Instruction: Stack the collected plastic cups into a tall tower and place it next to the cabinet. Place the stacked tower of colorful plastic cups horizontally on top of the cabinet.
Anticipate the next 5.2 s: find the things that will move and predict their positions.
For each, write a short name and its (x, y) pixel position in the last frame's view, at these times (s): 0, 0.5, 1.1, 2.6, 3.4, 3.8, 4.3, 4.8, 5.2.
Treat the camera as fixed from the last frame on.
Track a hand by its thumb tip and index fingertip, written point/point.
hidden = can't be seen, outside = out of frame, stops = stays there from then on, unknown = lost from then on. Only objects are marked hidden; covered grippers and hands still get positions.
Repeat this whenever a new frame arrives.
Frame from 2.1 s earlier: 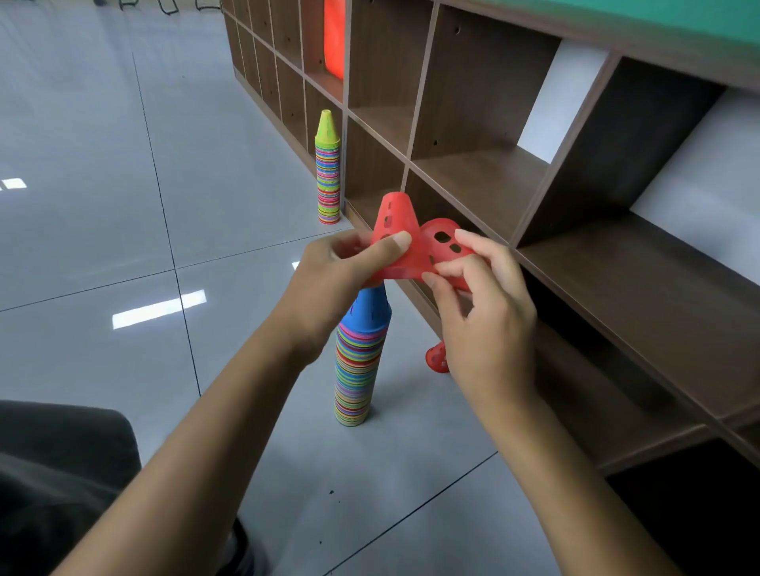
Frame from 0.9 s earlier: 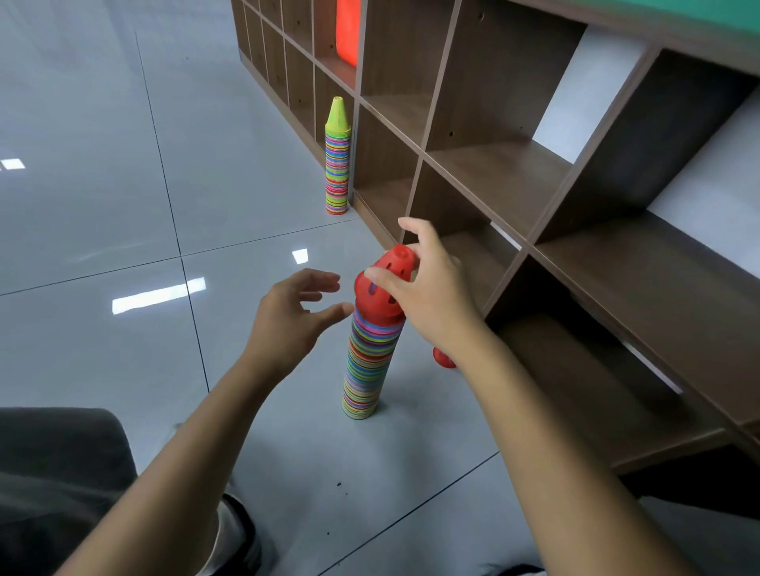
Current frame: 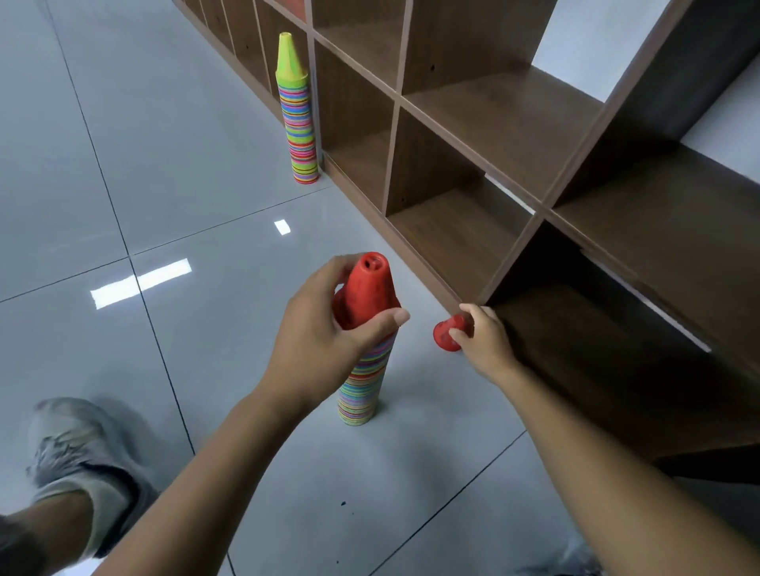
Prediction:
red plastic cone cup: (451, 331) (446, 343) (453, 284) (338, 264) (302, 219) (294, 180) outside outside outside
multicolored cup stack with blue top cup: (365, 374) (365, 374) (365, 374) (365, 374) (336, 328) (323, 304) (281, 173) outside outside
left hand: (412, 310)/(379, 263) (407, 304)/(385, 278) (408, 291)/(391, 267) (342, 276)/(344, 247) (303, 227)/(306, 210) (290, 192)/(298, 171) (213, 11)/(226, 0) outside outside
right hand: (455, 331)/(461, 309) (456, 338)/(459, 324) (464, 281)/(475, 269) (413, 335)/(401, 353) (381, 364)/(362, 378) (368, 337)/(348, 353) (344, 221)/(329, 245) (308, 70)/(309, 109) (301, 0)/(304, 42)

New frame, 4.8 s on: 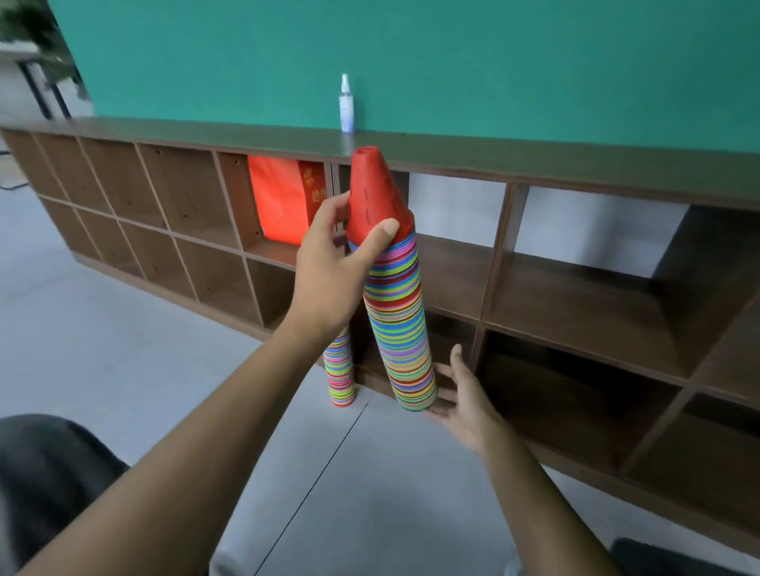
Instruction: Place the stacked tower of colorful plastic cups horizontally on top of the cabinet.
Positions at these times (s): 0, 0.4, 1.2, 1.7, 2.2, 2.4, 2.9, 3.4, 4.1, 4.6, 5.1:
red plastic cone cup: (375, 195) (290, 126) (273, 135) (276, 158) (245, 159) (236, 160) (222, 170) (201, 158) (131, 53) (163, 36) (285, 74)
multicolored cup stack with blue top cup: (400, 323) (336, 255) (308, 239) (296, 247) (281, 238) (280, 244) (267, 252) (261, 236) (253, 142) (277, 75) (373, 84)
multicolored cup stack with yellow-green top cup: (340, 366) (340, 366) (340, 366) (340, 366) (325, 346) (331, 359) (326, 359) (339, 344) (402, 255) (489, 140) (556, 101)
left hand: (391, 223)/(371, 206) (308, 149)/(289, 141) (284, 149)/(271, 142) (283, 169)/(277, 167) (252, 168)/(251, 174) (243, 169)/(243, 175) (243, 182)/(230, 184) (226, 168)/(215, 172) (171, 53)/(166, 76) (191, 7)/(212, 51) (316, 49)/(313, 91)
right hand: (452, 349)/(430, 369) (403, 290)/(384, 309) (352, 261)/(346, 281) (343, 274)/(343, 296) (346, 340)/(347, 356) (317, 375)/(337, 361) (313, 386)/(341, 371) (332, 375)/(353, 357) (409, 311)/(437, 272) (528, 191)/(572, 119) (602, 128)/(637, 65)

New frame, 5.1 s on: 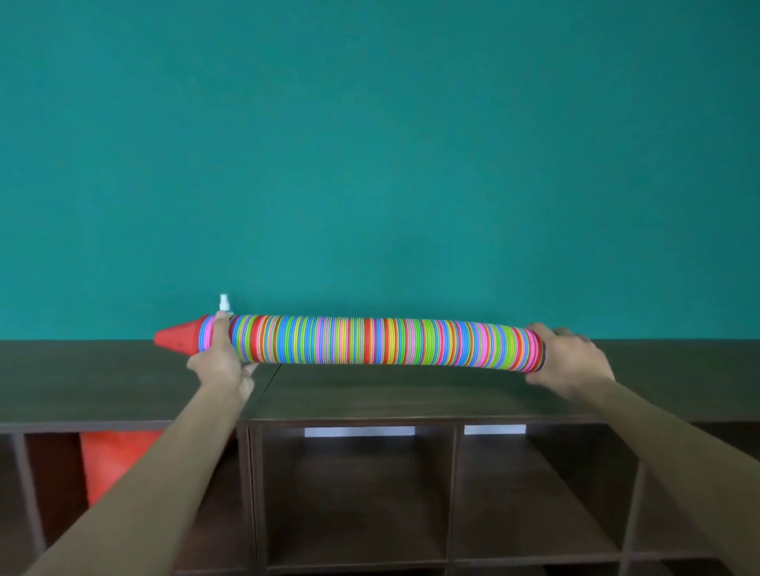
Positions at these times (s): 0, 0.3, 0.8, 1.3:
red plastic cone cup: (180, 337) (224, 345) (234, 347) (245, 344)
multicolored cup stack with blue top cup: (297, 340) (318, 349) (324, 356) (327, 349)
multicolored cup stack with yellow-green top cup: (463, 344) (458, 348) (455, 354) (448, 350)
left hand: (228, 312)/(213, 344) (261, 320)/(216, 354) (292, 340)/(244, 337) (305, 343)/(255, 332)
right hand: (522, 382)/(525, 336) (515, 374)/(515, 338) (510, 374)/(505, 342) (496, 363)/(495, 325)

